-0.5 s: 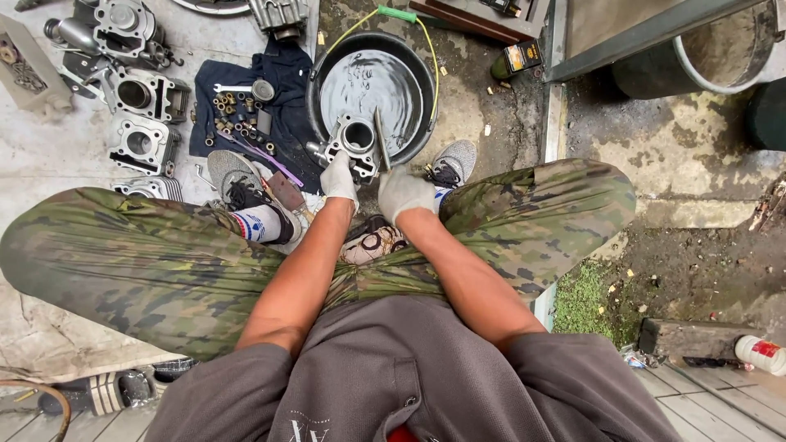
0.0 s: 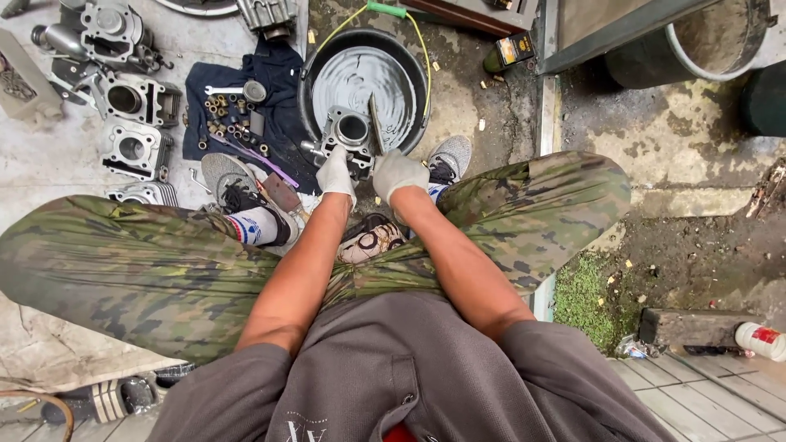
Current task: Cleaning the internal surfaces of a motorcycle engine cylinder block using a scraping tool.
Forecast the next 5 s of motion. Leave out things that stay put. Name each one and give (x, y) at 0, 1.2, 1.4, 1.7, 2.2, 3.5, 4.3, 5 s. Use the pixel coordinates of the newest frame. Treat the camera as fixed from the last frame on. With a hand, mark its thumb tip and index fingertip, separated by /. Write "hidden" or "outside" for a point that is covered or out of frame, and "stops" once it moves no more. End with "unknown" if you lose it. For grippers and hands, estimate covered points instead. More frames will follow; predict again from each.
silver engine cylinder block: (348, 138) (336, 147) (338, 145) (342, 146) (331, 141) (343, 148) stops
long-handled wire brush: (376, 125) (368, 106) (356, 111) (365, 92) (336, 103) (356, 101) (353, 102) (350, 100)
left hand: (350, 152)/(350, 158) (326, 154)/(314, 149) (328, 151)/(315, 149) (336, 150)/(324, 151) (339, 149)/(329, 152) stops
right hand: (385, 164)/(392, 179) (388, 139)/(397, 158) (374, 152)/(386, 166) (381, 142)/(391, 152) (360, 151)/(368, 166) (370, 143)/(377, 156) (367, 144)/(374, 159) (363, 146)/(374, 157)

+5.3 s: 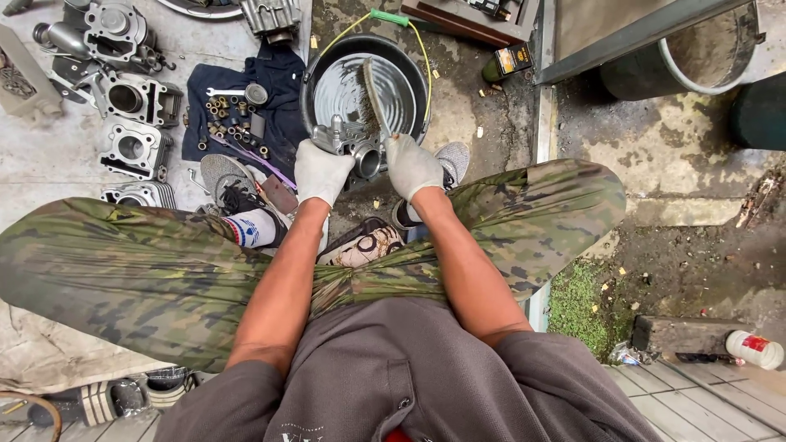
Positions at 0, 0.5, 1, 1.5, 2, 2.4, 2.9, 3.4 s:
silver engine cylinder block: (352, 152) (333, 152) (340, 146) (344, 145) (335, 145) stops
long-handled wire brush: (375, 101) (388, 108) (370, 136) (379, 135) (383, 132) (379, 134) (380, 137) (371, 126)
left hand: (347, 154)/(335, 154) (318, 158)/(318, 163) (339, 163)/(335, 167) (340, 163)/(338, 167) (334, 162)/(332, 168) (339, 162)/(337, 167) stops
right hand: (391, 154)/(396, 155) (400, 146)/(409, 162) (378, 175)/(386, 187) (389, 168)/(396, 185) (390, 154)/(401, 165) (387, 154)/(395, 165) (391, 154)/(399, 166) (380, 161)/(387, 173)

